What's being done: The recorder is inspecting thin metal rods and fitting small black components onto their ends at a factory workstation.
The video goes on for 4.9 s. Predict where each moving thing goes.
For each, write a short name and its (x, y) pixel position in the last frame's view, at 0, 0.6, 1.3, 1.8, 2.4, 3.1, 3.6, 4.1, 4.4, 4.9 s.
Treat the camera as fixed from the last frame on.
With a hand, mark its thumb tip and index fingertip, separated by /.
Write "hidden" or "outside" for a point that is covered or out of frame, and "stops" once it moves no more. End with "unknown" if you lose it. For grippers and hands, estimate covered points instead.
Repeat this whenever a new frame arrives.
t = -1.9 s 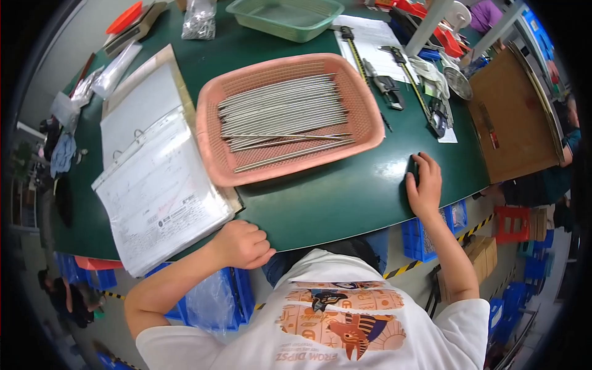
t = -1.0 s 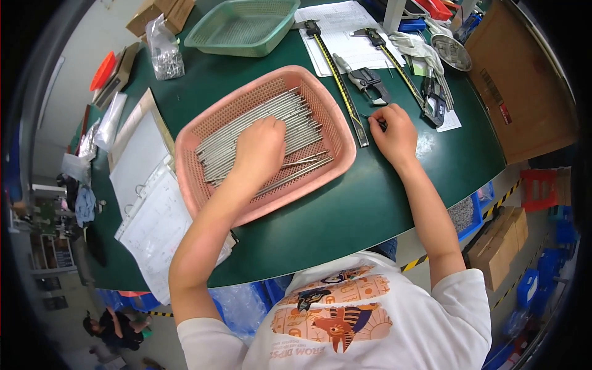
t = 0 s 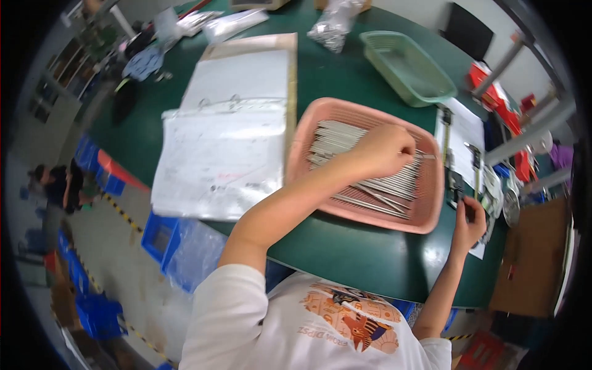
black pin gauge: (468, 209) (463, 159) (457, 155) (455, 157) (453, 159) (458, 158) (455, 162) (460, 159) (460, 161) (471, 164)
thin metal rod: (398, 153) (413, 165) (409, 167) (411, 163) (412, 157) (414, 161) (416, 161) (425, 158) (426, 157) hidden
left hand: (406, 161)/(407, 154) (422, 159)/(431, 145) (419, 165)/(428, 156) (419, 162)/(426, 151) (413, 161)/(425, 148) (414, 164)/(426, 150) (416, 166)/(428, 151) (415, 164)/(446, 130) (416, 167)/(445, 135) (428, 167)/(459, 137)
right hand: (460, 202)/(464, 198) (455, 162)/(468, 159) (451, 160)/(462, 159) (446, 158)/(454, 161) (442, 167)/(452, 163) (461, 159)/(467, 163) (461, 163)/(458, 172) (461, 159)/(459, 162) (451, 163)/(465, 158) (477, 167)/(476, 160)

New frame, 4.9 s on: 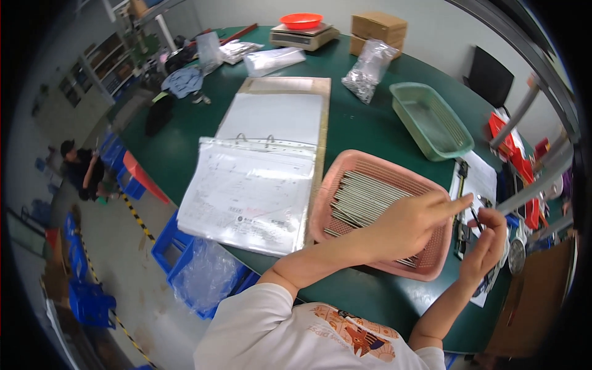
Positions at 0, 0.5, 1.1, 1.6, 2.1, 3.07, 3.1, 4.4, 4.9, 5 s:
black pin gauge: (477, 220) (474, 223) (469, 227) (447, 207) (448, 212) (452, 214) (454, 214) (459, 232) (458, 227) (458, 223)
thin metal rod: hidden hidden hidden (421, 209) (419, 206) (421, 205) (421, 204) (427, 230) (424, 218) (422, 225)
left hand: (437, 222)/(468, 196) (450, 224)/(478, 197) (422, 216)/(459, 196) (414, 208)/(440, 186) (410, 206)/(438, 186) (414, 206)/(434, 191) (414, 206)/(434, 191) (431, 226)/(452, 205) (430, 213)/(444, 194) (433, 212)/(447, 190)
right hand: (483, 223)/(483, 216) (495, 201)/(500, 190) (454, 217)/(470, 209) (439, 214)/(453, 210) (440, 214)/(450, 213) (448, 210)/(459, 212) (449, 210)/(462, 212) (458, 226)/(456, 236) (451, 224)/(461, 220) (452, 221)/(460, 221)

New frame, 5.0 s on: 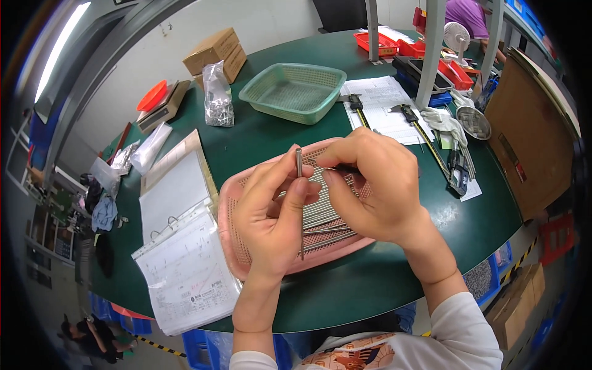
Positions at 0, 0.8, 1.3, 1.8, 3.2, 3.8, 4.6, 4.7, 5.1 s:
black pin gauge: (339, 166) (315, 167) (332, 166) (340, 165) (333, 161) (325, 161) (315, 155) stops
thin metal rod: (301, 202) (302, 208) (297, 203) (298, 200) (299, 206) (298, 196) (282, 200) stops
left hand: (304, 180)/(297, 148) (301, 184)/(296, 152) (301, 184)/(297, 151) (303, 185)/(299, 150) (304, 183)/(300, 148) (303, 183)/(301, 150) (286, 179)/(281, 146) (282, 178)/(274, 146) (284, 180)/(279, 146)
right hand: (331, 170)/(333, 164) (320, 172)/(326, 164) (326, 167)/(339, 168) (320, 166)/(337, 164) (321, 164)/(338, 163) (323, 166)/(336, 160) (331, 160)/(344, 149) (331, 159)/(345, 152) (333, 156)/(345, 155)

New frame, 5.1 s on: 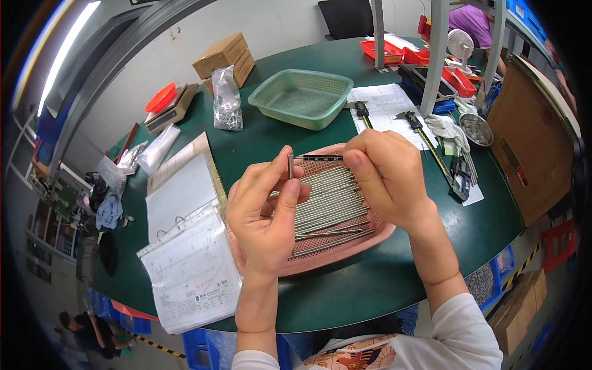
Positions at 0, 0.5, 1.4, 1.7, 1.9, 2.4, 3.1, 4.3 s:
black pin gauge: (322, 158) (324, 161) (329, 163) (344, 163) (327, 165) (285, 168) (303, 163) (317, 155)
thin metal rod: (291, 196) (295, 191) (304, 187) (305, 184) (280, 191) (280, 203) (282, 206) (283, 212)
left hand: (295, 181)/(291, 149) (300, 183)/(296, 150) (311, 189)/(309, 155) (305, 183)/(302, 152) (278, 193)/(280, 163) (271, 177)/(265, 151) (273, 177)/(269, 151) (278, 180)/(282, 156)
right hand: (341, 159)/(352, 158) (337, 165)/(350, 156) (335, 162)/(347, 159) (334, 170)/(343, 155) (306, 178)/(315, 168) (303, 174)/(314, 167) (306, 177)/(319, 171) (312, 167)/(326, 150)

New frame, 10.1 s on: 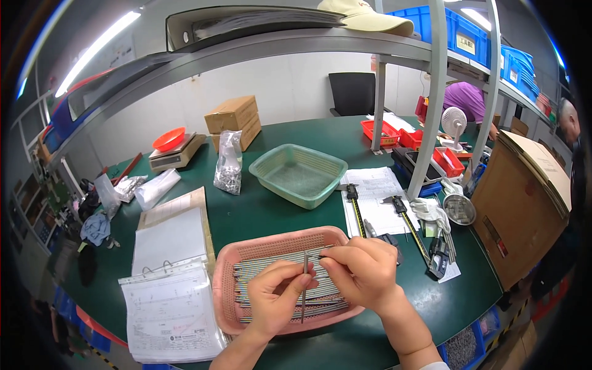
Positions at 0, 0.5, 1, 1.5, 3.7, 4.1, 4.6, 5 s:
black pin gauge: (327, 257) (337, 261) (335, 246) (342, 241) (296, 259) (300, 258) stops
thin metal rod: (304, 287) (300, 287) (305, 282) (311, 280) (273, 291) (272, 263) (271, 263) (272, 274)
left hand: (308, 277)/(311, 267) (306, 278)/(308, 268) (315, 269)/(318, 259) (321, 265)/(324, 254) (269, 273)/(266, 265) (273, 267)/(275, 254) stops
right hand: (325, 257)/(332, 255) (325, 260)/(333, 259) (335, 249)/(340, 246) (341, 243)/(348, 244) (296, 267)/(303, 254) (303, 259)/(310, 254) (303, 261)/(308, 255) (298, 268)/(305, 255)

